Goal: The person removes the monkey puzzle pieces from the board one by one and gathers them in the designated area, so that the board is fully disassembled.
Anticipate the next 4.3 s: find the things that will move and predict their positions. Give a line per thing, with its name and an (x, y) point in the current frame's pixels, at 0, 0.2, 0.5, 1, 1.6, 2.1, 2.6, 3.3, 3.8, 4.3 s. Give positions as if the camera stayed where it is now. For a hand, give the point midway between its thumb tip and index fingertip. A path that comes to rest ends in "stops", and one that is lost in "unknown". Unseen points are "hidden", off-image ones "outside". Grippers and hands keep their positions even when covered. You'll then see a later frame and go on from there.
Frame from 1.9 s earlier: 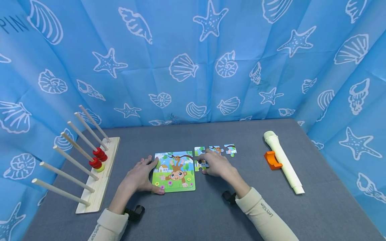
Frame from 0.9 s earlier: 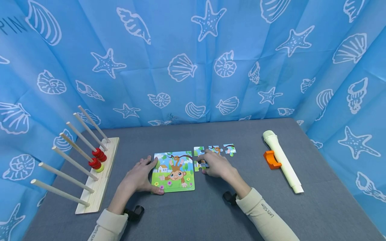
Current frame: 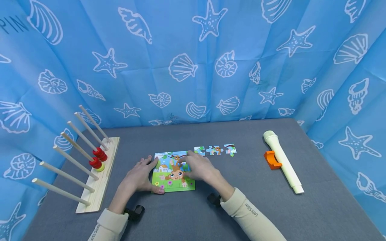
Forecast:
right hand: (183, 170) (179, 172) (173, 173) (172, 173) (172, 174) (173, 174) (172, 174) (172, 173) (172, 170) (175, 168)

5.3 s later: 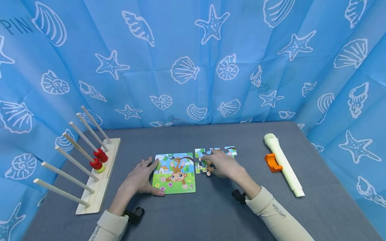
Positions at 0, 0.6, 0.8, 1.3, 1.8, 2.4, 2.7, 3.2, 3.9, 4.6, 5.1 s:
puzzle piece with monkey body: (206, 167) (216, 167) stops
right hand: (209, 166) (220, 167) (220, 167) (219, 167) (219, 167) (208, 166) (200, 168) (187, 172) stops

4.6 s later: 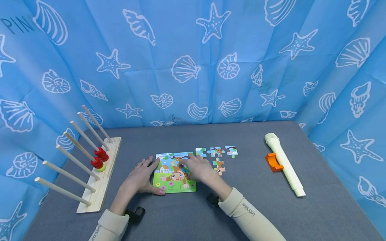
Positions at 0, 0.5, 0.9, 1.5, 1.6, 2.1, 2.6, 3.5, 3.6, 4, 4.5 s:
puzzle piece with blue-green bushes: (186, 170) (186, 169) (186, 170) (185, 169) (185, 169) (189, 166) (207, 165) (235, 164) stops
right hand: (186, 174) (186, 173) (185, 173) (186, 172) (187, 171) (192, 167) (210, 166) (238, 167) (238, 166) (235, 167) (235, 167)

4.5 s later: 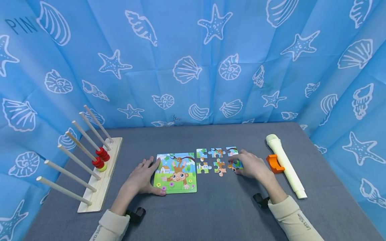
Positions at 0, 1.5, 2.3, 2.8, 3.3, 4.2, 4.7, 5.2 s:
right hand: (236, 168) (181, 169) (164, 185) stops

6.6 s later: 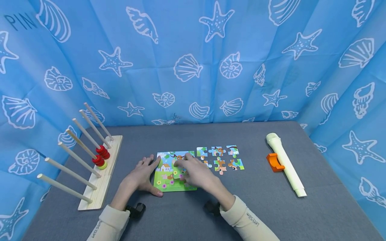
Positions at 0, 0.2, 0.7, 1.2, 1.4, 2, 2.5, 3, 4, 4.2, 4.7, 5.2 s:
green corner puzzle piece with flowers: (179, 173) (187, 173) (202, 177) (205, 181) (204, 181) (204, 181) hidden hidden (206, 180) stops
right hand: (180, 173) (188, 172) (204, 179) (206, 183) (205, 184) (203, 183) (192, 183) (179, 183) (174, 186) stops

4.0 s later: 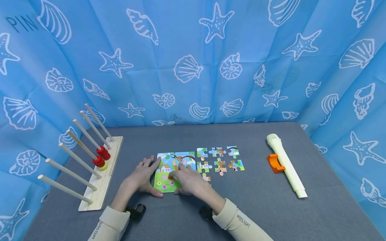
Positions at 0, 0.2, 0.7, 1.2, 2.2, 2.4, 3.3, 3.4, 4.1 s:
green puzzle piece with monkey face: (174, 185) (174, 185) (174, 185) (174, 185) (174, 184) (174, 184) (198, 176) (201, 176) (218, 178)
right hand: (174, 187) (174, 186) (175, 186) (175, 186) (176, 185) (176, 184) (199, 178) (202, 179) (220, 181)

